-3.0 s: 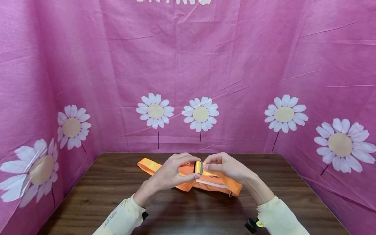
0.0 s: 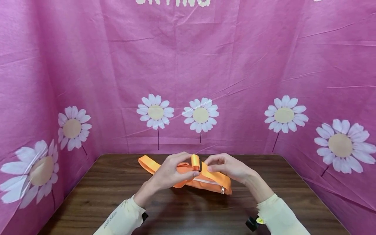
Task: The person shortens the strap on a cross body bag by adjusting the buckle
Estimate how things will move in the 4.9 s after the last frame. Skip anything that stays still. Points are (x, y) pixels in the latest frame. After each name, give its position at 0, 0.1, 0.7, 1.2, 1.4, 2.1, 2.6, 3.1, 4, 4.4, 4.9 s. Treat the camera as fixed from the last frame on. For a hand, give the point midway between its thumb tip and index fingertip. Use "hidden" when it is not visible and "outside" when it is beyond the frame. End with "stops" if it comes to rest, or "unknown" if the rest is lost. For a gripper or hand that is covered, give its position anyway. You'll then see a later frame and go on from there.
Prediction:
left hand: (202, 170) (202, 171) (203, 175) (202, 173) (201, 172) (195, 167) (193, 167) (203, 168) (203, 169) (204, 171) (199, 165)
right hand: (210, 172) (209, 171) (205, 171) (208, 169) (210, 168) (217, 160) (217, 162) (209, 170) (211, 170) (208, 172) (212, 169)

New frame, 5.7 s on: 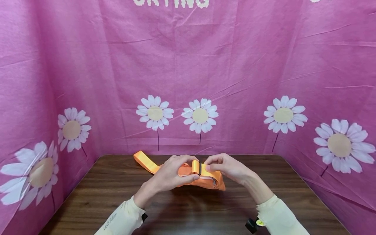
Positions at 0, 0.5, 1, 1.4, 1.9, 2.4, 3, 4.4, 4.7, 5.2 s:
orange crossbody bag: (199, 180) (197, 176) (197, 177) (197, 177) (194, 173) (196, 175) (195, 173) (200, 170) (203, 169) (205, 170)
left hand: (202, 171) (199, 164) (200, 167) (200, 167) (196, 163) (201, 171) (203, 173) (198, 169) (193, 169) (201, 169)
right hand: (209, 171) (210, 168) (210, 168) (209, 167) (211, 165) (209, 168) (208, 169) (217, 157) (226, 150) (223, 150)

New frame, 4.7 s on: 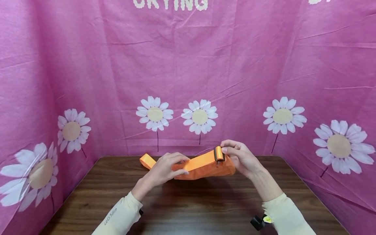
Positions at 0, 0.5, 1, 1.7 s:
orange crossbody bag: (203, 170) (204, 171) (206, 170) (210, 164)
left hand: (192, 170) (200, 169) (175, 149) (143, 140)
right hand: (226, 151) (222, 151) (236, 137) (254, 143)

